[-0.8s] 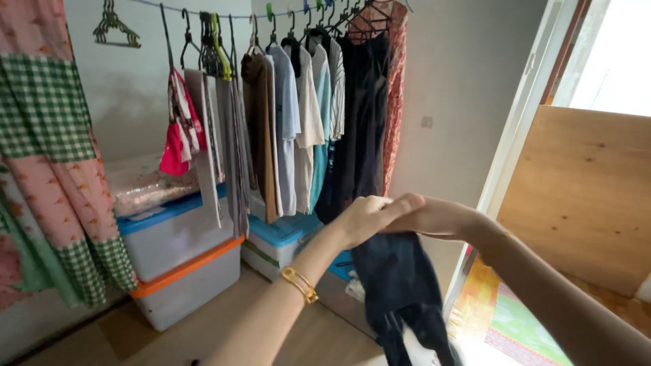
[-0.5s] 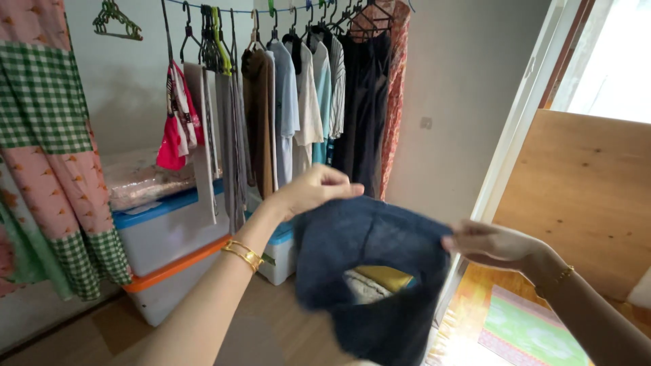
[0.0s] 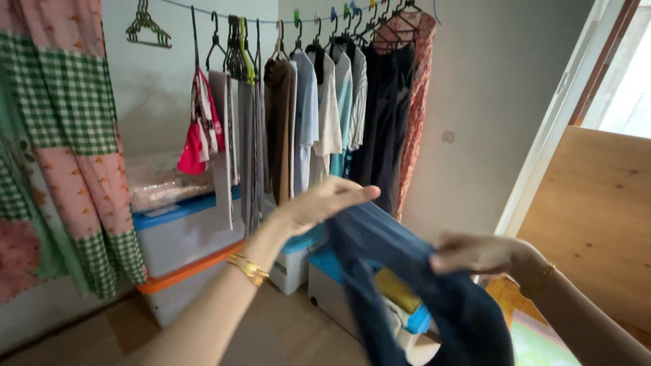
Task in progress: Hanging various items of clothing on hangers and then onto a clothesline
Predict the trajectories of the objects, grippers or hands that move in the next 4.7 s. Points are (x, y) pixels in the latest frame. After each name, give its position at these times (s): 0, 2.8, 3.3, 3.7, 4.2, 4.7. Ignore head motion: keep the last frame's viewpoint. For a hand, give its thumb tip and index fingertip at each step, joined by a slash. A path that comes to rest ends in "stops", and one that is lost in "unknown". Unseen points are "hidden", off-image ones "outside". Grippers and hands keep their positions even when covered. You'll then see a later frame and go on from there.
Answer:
navy blue briefs: (412, 269) hidden (187, 205) (222, 220) (235, 232) (185, 297)
black plastic hanger: hidden (245, 53) (258, 83) (271, 113) (293, 163) (274, 143)
right hand: (426, 256)/(425, 260) (248, 58)/(253, 59) unknown

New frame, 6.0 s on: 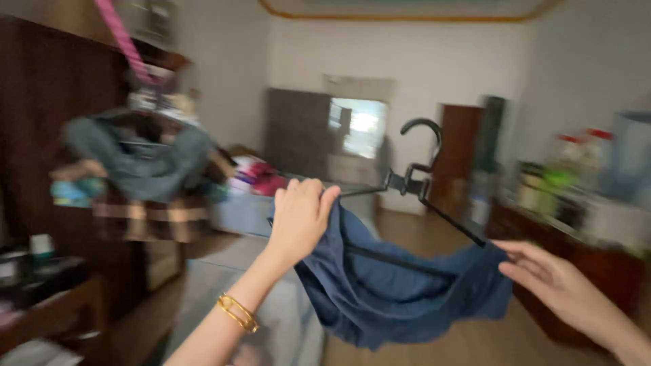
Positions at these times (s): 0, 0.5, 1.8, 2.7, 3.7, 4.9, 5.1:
navy blue briefs: (392, 290) (282, 256) (113, 176) (98, 182) (134, 193) hidden hidden
black plastic hanger: (402, 203) (286, 188) (159, 118) (137, 118) (140, 132) hidden hidden
left hand: (338, 192)/(321, 200) (222, 186)/(212, 189) (77, 72)/(71, 65) (36, 88)/(27, 85) (71, 147)/(52, 134) outside outside
right hand: (498, 261)/(492, 251) (343, 221)/(347, 210) (197, 167)/(205, 164) (193, 170)/(205, 163) (197, 157)/(202, 137) outside unknown

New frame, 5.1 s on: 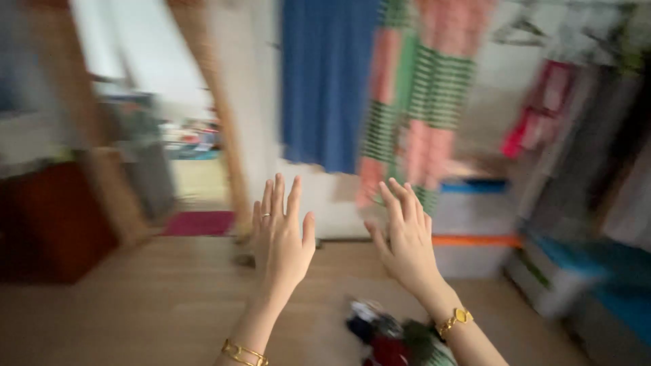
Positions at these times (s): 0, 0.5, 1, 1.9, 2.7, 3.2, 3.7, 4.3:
small dark red pants: (388, 350) (388, 350) (388, 350) (397, 324) (466, 210) (485, 198) (501, 202) (504, 174)
left hand: (310, 215)/(295, 178) (415, 227)/(411, 207) (387, 277)/(386, 266) (384, 327)/(383, 320) (448, 226)/(444, 217) (511, 157)/(505, 167) (512, 136)/(508, 143) (556, 108)/(540, 111)
right hand: (369, 226)/(384, 186) (466, 256)/(476, 233) (423, 302)/(427, 291) (408, 323)/(406, 322) (521, 179)/(514, 180) (502, 188)/(512, 178) (565, 165)/(559, 165) (529, 160)/(545, 143)

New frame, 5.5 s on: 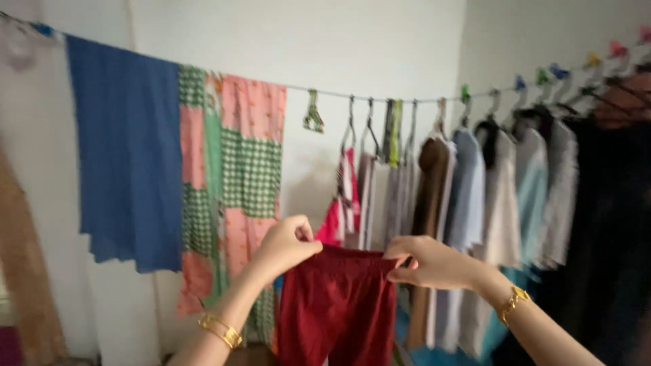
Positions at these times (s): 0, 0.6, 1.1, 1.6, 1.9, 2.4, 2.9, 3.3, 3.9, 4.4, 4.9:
small dark red pants: (338, 310) (330, 272) (312, 279) (294, 285) (284, 288) (296, 338) outside outside outside outside outside
red hanger with heart: hidden (352, 142) (338, 141) (348, 137) (382, 159) (384, 283) (332, 345) (280, 308) (155, 257) outside outside
left hand: (319, 242)/(307, 243) (313, 233)/(311, 230) unknown
right hand: (388, 274)/(385, 265) (352, 167)/(346, 170) (336, 138)/(336, 146) (347, 148)/(351, 151) (383, 173)/(379, 175) (433, 321)/(431, 317) outside (348, 358)/(332, 358) outside outside outside

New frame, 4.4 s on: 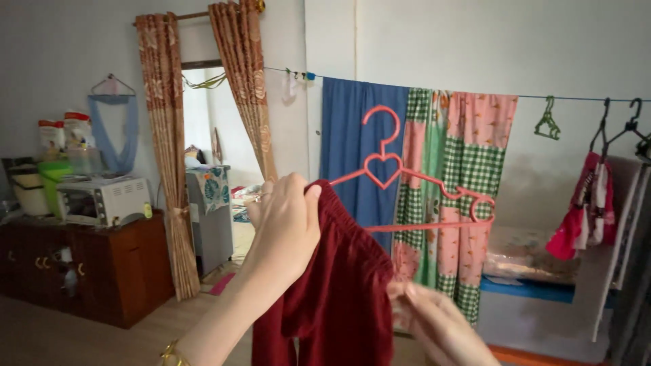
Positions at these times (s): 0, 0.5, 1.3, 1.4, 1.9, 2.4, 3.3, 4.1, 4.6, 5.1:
small dark red pants: (336, 295) (339, 297) (350, 300) (350, 300) (340, 306) (362, 339) outside hidden hidden hidden
red hanger with heart: (384, 183) (368, 178) (381, 188) (383, 190) (394, 206) (423, 266) (499, 306) (491, 344) outside outside
left hand: (317, 190)/(308, 195) (304, 182)/(290, 189) (315, 186)/(302, 194) (317, 187)/(305, 197) (322, 195)/(313, 204) (352, 251)/(345, 256) outside outside outside outside
right hand: (411, 291)/(388, 292) (427, 317)/(406, 303) (439, 319)/(418, 308) (439, 320)/(417, 308) (486, 324)/(442, 289) (502, 295)/(489, 294) (564, 359)/(553, 361) outside outside unknown

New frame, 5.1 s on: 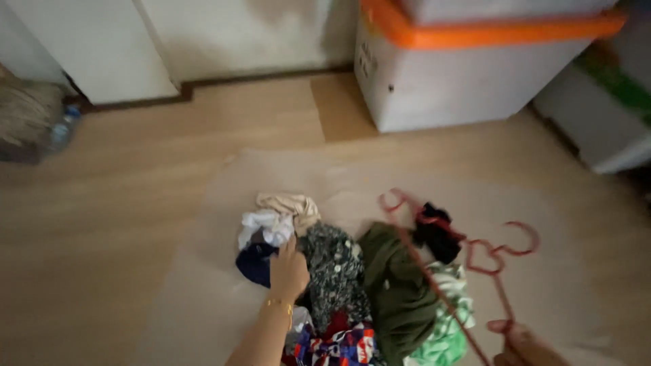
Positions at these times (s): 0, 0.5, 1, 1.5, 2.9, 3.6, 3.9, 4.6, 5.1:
red hanger with heart: (554, 282) (494, 253) (580, 246) hidden hidden hidden hidden hidden hidden
beige underwear: (290, 206) (290, 206) (454, 230) hidden hidden hidden hidden hidden hidden
left hand: (301, 264)/(298, 261) (306, 238)/(304, 223) (422, 177)/(424, 172) unknown

